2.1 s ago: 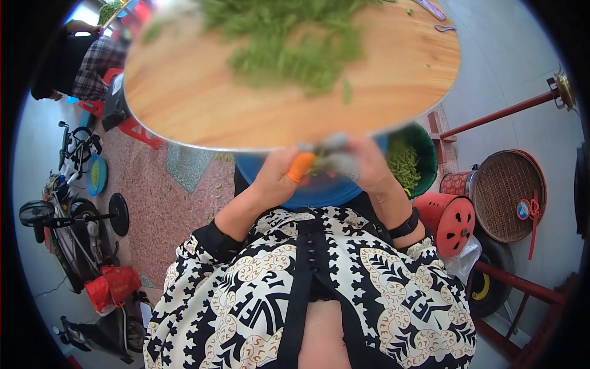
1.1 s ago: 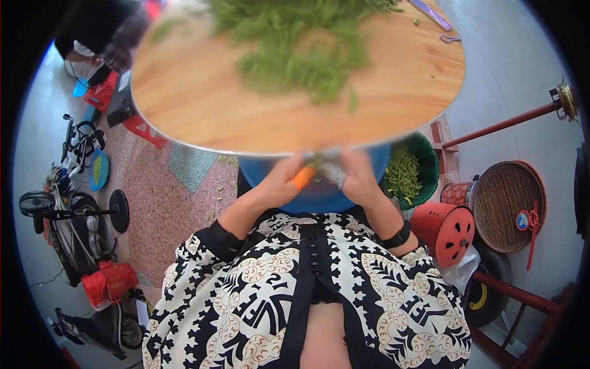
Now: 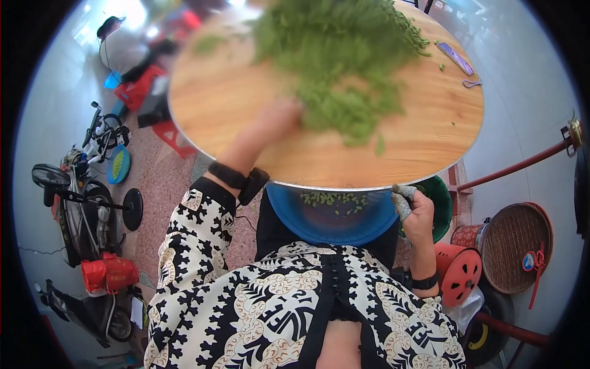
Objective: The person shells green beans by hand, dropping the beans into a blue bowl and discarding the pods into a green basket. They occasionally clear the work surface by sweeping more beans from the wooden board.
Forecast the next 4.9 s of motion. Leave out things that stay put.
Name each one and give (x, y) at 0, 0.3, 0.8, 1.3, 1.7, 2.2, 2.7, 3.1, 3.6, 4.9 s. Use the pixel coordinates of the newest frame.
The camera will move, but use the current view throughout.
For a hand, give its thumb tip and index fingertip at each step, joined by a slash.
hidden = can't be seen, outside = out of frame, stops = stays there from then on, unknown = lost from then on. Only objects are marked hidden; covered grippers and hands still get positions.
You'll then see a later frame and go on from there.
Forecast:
green bean pod: hidden hidden (324, 131) (327, 136) (337, 151) (344, 162) (346, 167) (343, 174) (350, 192) (415, 197)
left hand: (292, 118)/(295, 114) (291, 121)/(298, 116) (321, 135)/(323, 125) (313, 136)/(317, 132) (332, 162)/(329, 150) (337, 174)/(326, 171) (340, 179)/(330, 176) (333, 169)/(338, 186) (352, 186)/(352, 194) (347, 233)/(348, 217)
right hand: (395, 197)/(395, 190) (373, 198)/(372, 188) (337, 154)/(334, 137) (350, 138)/(353, 129) (349, 160)/(341, 159) (354, 170)/(347, 165) (351, 174)/(347, 171) (352, 178)/(348, 176) (358, 197)/(354, 197) (416, 206)/(421, 197)

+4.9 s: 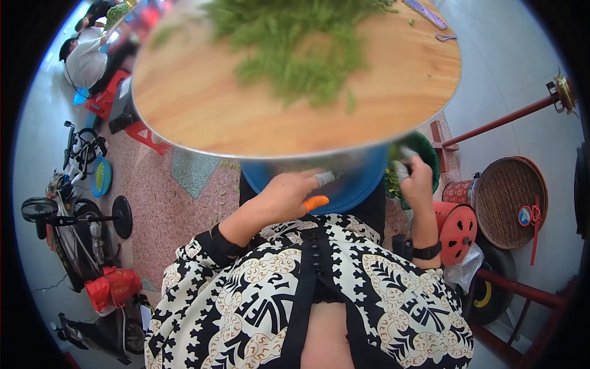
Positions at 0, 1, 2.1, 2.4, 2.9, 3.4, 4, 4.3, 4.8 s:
green bean pod: hidden (332, 130) (328, 141) (327, 146) (330, 164) (328, 147) (335, 154) (332, 152) (333, 149)
left hand: (324, 200)/(323, 183) (330, 143)/(327, 130) (324, 157)/(322, 146) (322, 155)/(319, 152) (316, 175)/(317, 169) (324, 160)/(317, 156) (334, 169)/(325, 160) (330, 165)/(325, 161) (329, 157)/(330, 151)
right hand: (397, 162)/(401, 152) (338, 141)/(332, 138) (332, 152)/(329, 148) (337, 161)/(336, 155) (358, 172)/(356, 169) (356, 159)/(354, 144) (339, 159)/(335, 161) (333, 161)/(331, 158) (336, 158)/(334, 154)

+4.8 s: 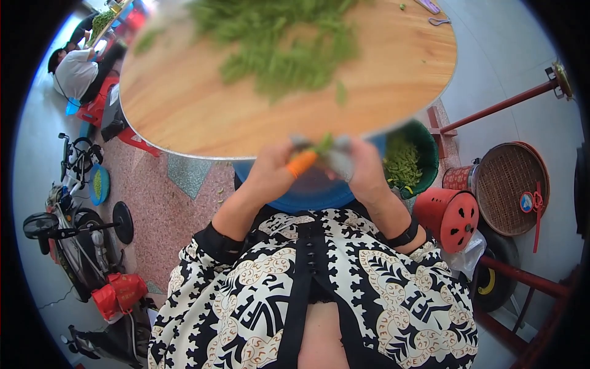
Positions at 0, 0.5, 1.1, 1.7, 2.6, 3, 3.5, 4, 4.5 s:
green bean pod: (323, 147) (310, 160) (309, 167) (322, 177) (389, 162) hidden hidden hidden hidden
left hand: (319, 157)/(319, 149) (303, 154)/(309, 156) (303, 168)/(311, 163) (314, 176)/(320, 176) (318, 174)/(320, 172) (319, 173)/(323, 179) (313, 172)/(320, 177) (300, 176)/(308, 163) (289, 196)/(287, 186)
right hand: (326, 157)/(323, 152) (321, 178)/(316, 168) (319, 182)/(317, 176) (366, 177)/(364, 157) (393, 165)/(390, 150) (330, 176)/(326, 165) (326, 172)/(322, 166) (377, 169)/(381, 154) (274, 119)/(269, 110)

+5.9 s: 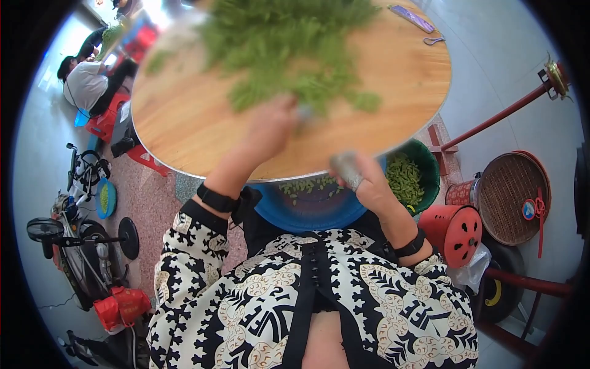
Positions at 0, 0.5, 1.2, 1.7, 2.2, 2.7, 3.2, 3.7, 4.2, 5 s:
green bean pod: hidden (316, 145) (322, 169) (323, 172) (328, 174) (331, 177) (331, 174) (331, 174) (327, 178) (313, 182)
left hand: (286, 120)/(291, 117) (306, 142)/(314, 149) (316, 179)/(317, 184) (318, 183)/(318, 188) (322, 185)/(323, 187) (328, 192)/(327, 190) (334, 198)/(328, 188) (324, 190)/(313, 184) (320, 183)/(324, 196) (312, 174)/(320, 177)
right hand: (339, 168)/(333, 159) (349, 175)/(343, 157) (329, 186)/(323, 175) (333, 191)/(325, 178) (334, 190)/(326, 179) (334, 187)/(328, 178) (338, 182)/(333, 178) (339, 179)/(335, 176) (326, 190)/(324, 186) (329, 201)/(330, 196)

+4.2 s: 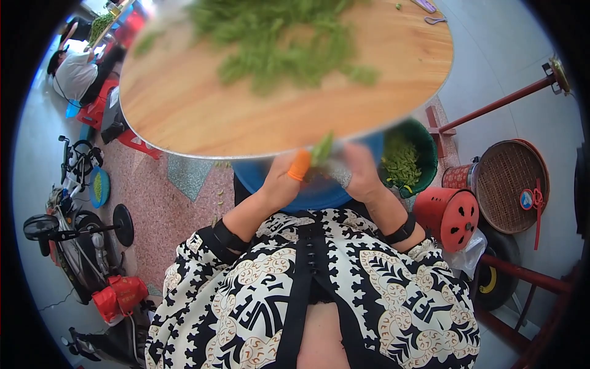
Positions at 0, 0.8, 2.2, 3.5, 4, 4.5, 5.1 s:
green bean pod: (322, 151) (306, 156) hidden hidden hidden hidden hidden
green bean pod: hidden hidden (313, 131) (291, 114) (285, 123) (304, 113) (307, 129)
left hand: (314, 156)/(318, 171) (305, 147)/(314, 150) (306, 137)/(309, 142) (286, 112)/(291, 111) (282, 116)/(285, 112) (291, 118)/(292, 113) (303, 136)/(307, 126)
right hand: (321, 164)/(318, 160) (324, 177)/(325, 171) (321, 156)/(316, 141) (294, 135)/(294, 112) (302, 147)/(296, 135) (311, 115)/(308, 113) (312, 135)/(306, 127)

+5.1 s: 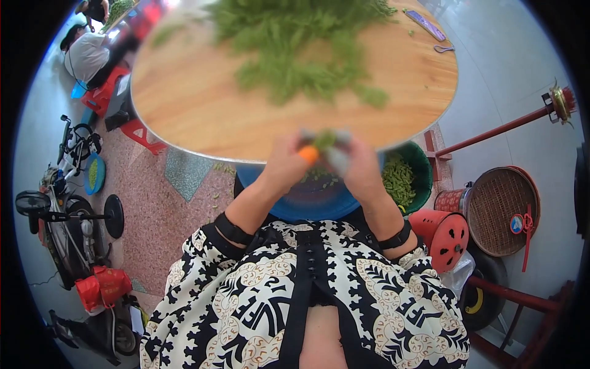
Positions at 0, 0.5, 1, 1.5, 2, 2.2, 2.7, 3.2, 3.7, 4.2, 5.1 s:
green bean pod: hidden hidden hidden (330, 136) (318, 140) (318, 140) (320, 145) (325, 151) (324, 156) (322, 163) hidden
left hand: (318, 148)/(323, 140) (329, 180)/(338, 174) (317, 95)/(317, 91) (324, 146)/(322, 135) (314, 152)/(310, 142) (311, 154)/(305, 143) (310, 159)/(302, 155) (318, 161)/(314, 158) (319, 155)/(315, 160) (322, 163)/(320, 162) (337, 131)/(324, 123)
right hand: (328, 148)/(324, 141) (417, 178)/(419, 167) (384, 167)/(381, 159) (344, 145)/(336, 146) (330, 150)/(324, 146) (327, 149)/(321, 147) (325, 149)/(321, 147) (330, 160)/(327, 154) (325, 165)/(324, 164) (324, 172)/(324, 172) (409, 174)/(407, 167)

